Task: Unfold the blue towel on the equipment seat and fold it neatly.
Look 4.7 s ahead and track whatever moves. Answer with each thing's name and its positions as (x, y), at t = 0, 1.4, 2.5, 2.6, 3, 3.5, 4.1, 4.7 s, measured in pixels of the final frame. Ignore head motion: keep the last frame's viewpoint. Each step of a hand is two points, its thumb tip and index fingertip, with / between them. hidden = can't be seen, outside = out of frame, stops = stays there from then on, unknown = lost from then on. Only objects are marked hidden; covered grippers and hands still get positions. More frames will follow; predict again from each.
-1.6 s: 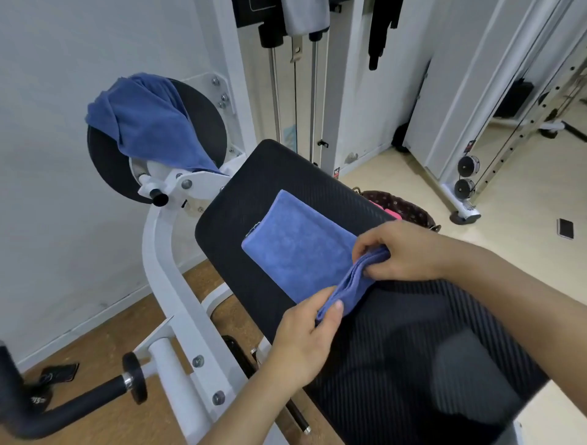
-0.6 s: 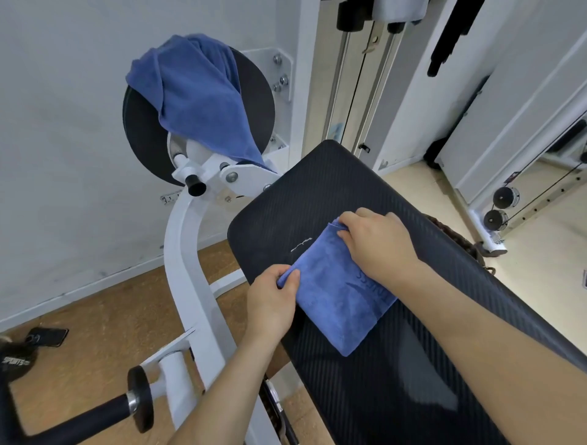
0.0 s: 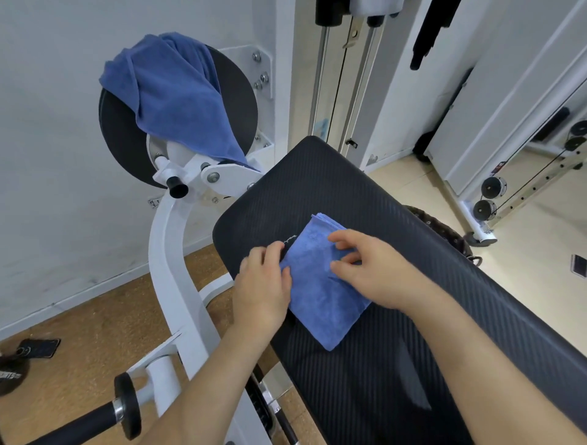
folded blue yoga towel: (325, 280) (355, 380) (355, 344) (354, 346) (353, 338) (387, 374) outside hidden
left hand: (286, 264)/(281, 246) outside/(337, 421) (322, 330)/(304, 308) (319, 331)/(314, 301) (330, 377)/(335, 328) (401, 385)/(400, 330) outside unknown
right hand: (334, 264)/(324, 240) (409, 432)/(417, 441) (388, 329)/(401, 308) (397, 331)/(393, 328) (411, 376)/(391, 333) (412, 375)/(401, 314) outside unknown

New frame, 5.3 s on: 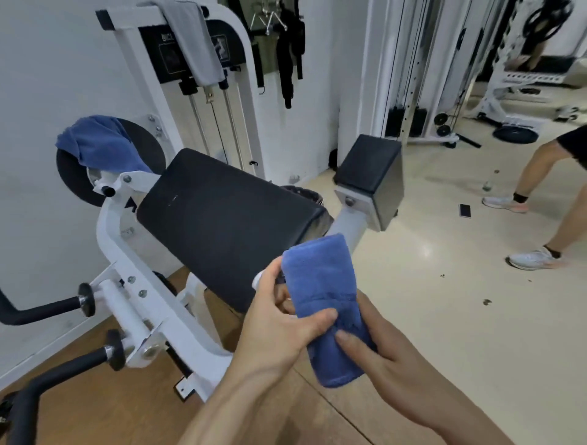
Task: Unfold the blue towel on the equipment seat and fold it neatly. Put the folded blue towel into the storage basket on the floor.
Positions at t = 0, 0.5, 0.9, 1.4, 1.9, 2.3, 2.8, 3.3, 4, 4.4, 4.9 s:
folded blue yoga towel: (327, 309) (537, 262) (480, 172) (417, 146) (356, 144) (309, 174) (305, 205) (304, 206) (304, 207) (306, 201) (306, 201)
left hand: (338, 320)/(304, 261) (509, 246)/(495, 238) (460, 182)/(458, 158) (404, 158)/(399, 150) (343, 159)/(338, 153) (304, 187)/(298, 184) (297, 214)/(297, 214) (302, 221)/(299, 218) (294, 216)/(289, 211) (298, 202)/(292, 203) (286, 119)/(287, 112)
right hand: (338, 327)/(321, 284) (539, 268)/(503, 255) (489, 182)/(475, 178) (424, 155)/(413, 146) (360, 146)/(351, 144) (317, 173)/(308, 172) (308, 195)/(304, 200) (299, 198)/(294, 200) (298, 195)/(296, 201) (301, 181)/(298, 182) (298, 108)/(293, 107)

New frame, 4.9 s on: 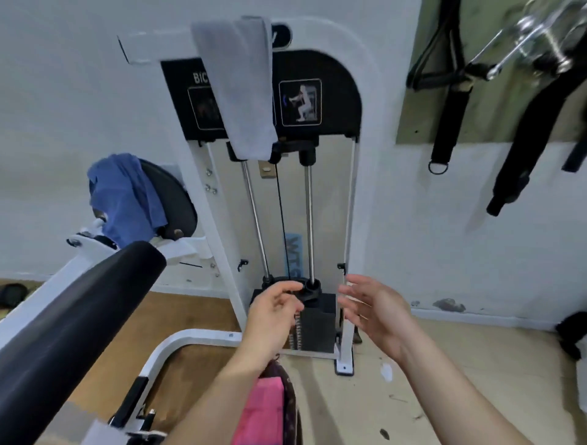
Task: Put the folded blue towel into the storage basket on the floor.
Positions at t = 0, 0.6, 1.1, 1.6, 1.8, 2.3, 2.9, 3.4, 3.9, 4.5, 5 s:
light gray yoga towel: (241, 84) (241, 84) (250, 88) (280, 67) (313, 59) (431, 160) (457, 428) hidden hidden hidden hidden
left hand: (289, 301)/(303, 288) (298, 70)/(306, 60) (274, 31)/(266, 38) (289, 15)/outside (309, 8)/outside (411, 48)/(414, 56) outside/(493, 444) unknown
right hand: (351, 290)/(344, 278) (361, 66)/(353, 27) (296, 9)/outside outside outside (454, 73)/(462, 69) (412, 375)/(393, 318) unknown

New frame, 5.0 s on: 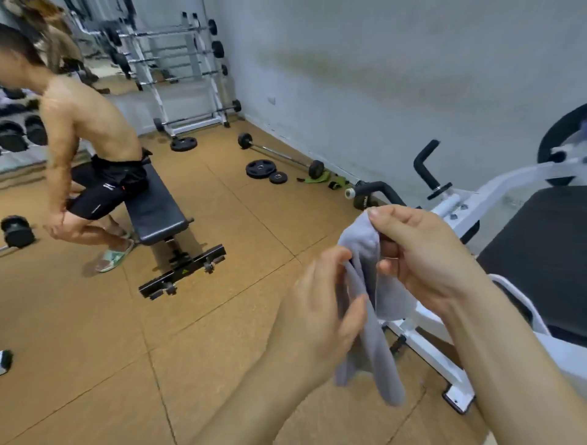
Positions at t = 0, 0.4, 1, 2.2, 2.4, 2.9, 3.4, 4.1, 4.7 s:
light gray yoga towel: (369, 312) (347, 217) (399, 166) (527, 206) (546, 219) (550, 224) (550, 240) (576, 253) (574, 245)
left hand: (370, 293)/(361, 254) (348, 173)/(353, 182) (390, 145)/(383, 149) (573, 154)/(579, 161) outside outside outside outside (498, 289)/(524, 289)
right hand: (367, 210)/(360, 222) (377, 167)/(371, 151) (452, 120)/(446, 126) outside outside outside outside outside outside

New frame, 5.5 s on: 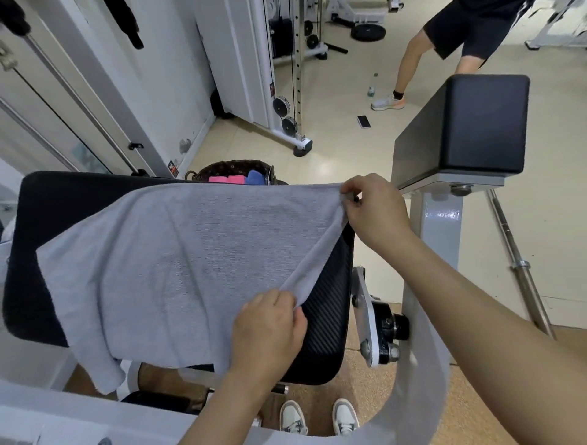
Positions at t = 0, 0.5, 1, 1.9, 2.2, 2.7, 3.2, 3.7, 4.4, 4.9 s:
light gray yoga towel: (193, 275) (205, 281) (208, 287) (191, 275) (190, 259) (201, 258) (212, 259) (229, 262) (229, 262) (199, 265)
left hand: (298, 309)/(291, 317) (327, 335)/(331, 304) (138, 296)/(146, 280) (49, 288)/(43, 274) (29, 296)/(20, 295) (2, 307)/outside outside (31, 306)/(7, 299) (215, 331)/(204, 310) (338, 353)/(318, 351)
right hand: (351, 193)/(342, 190) (348, 211)/(334, 196) (207, 205)/(199, 199) (60, 202)/(57, 203) (57, 170)/(50, 175) (44, 168)/(53, 173) (37, 165)/(53, 167) (27, 203)/(22, 186) (192, 240)/(195, 211) (345, 271)/(321, 245)

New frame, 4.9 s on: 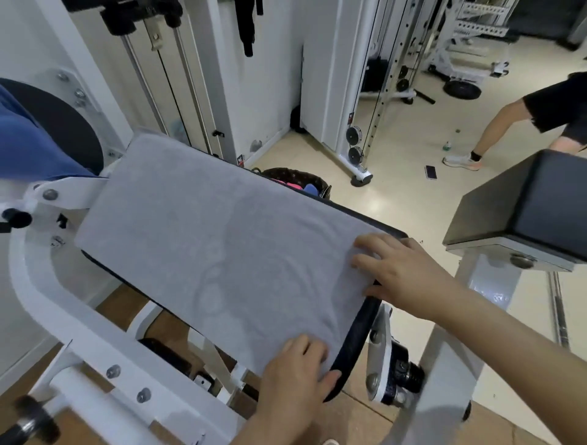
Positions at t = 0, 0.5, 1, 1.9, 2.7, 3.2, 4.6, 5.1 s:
light gray yoga towel: (234, 252) (234, 248) (234, 244) (246, 253) (255, 251) (207, 233) (259, 273) (272, 250)
left hand: (342, 378)/(323, 368) (310, 344)/(313, 356) (224, 316)/(225, 299) (62, 232)/(66, 227) (86, 234)/(79, 230) outside (163, 173)/(159, 162) (139, 262)/(134, 269)
right hand: (374, 303)/(359, 269) (392, 259)/(363, 257) (293, 177)/(293, 180) (132, 119)/(139, 126) (143, 123)/(143, 123) (115, 90)/(129, 92) (303, 201)/(311, 177) (241, 345)/(240, 324)

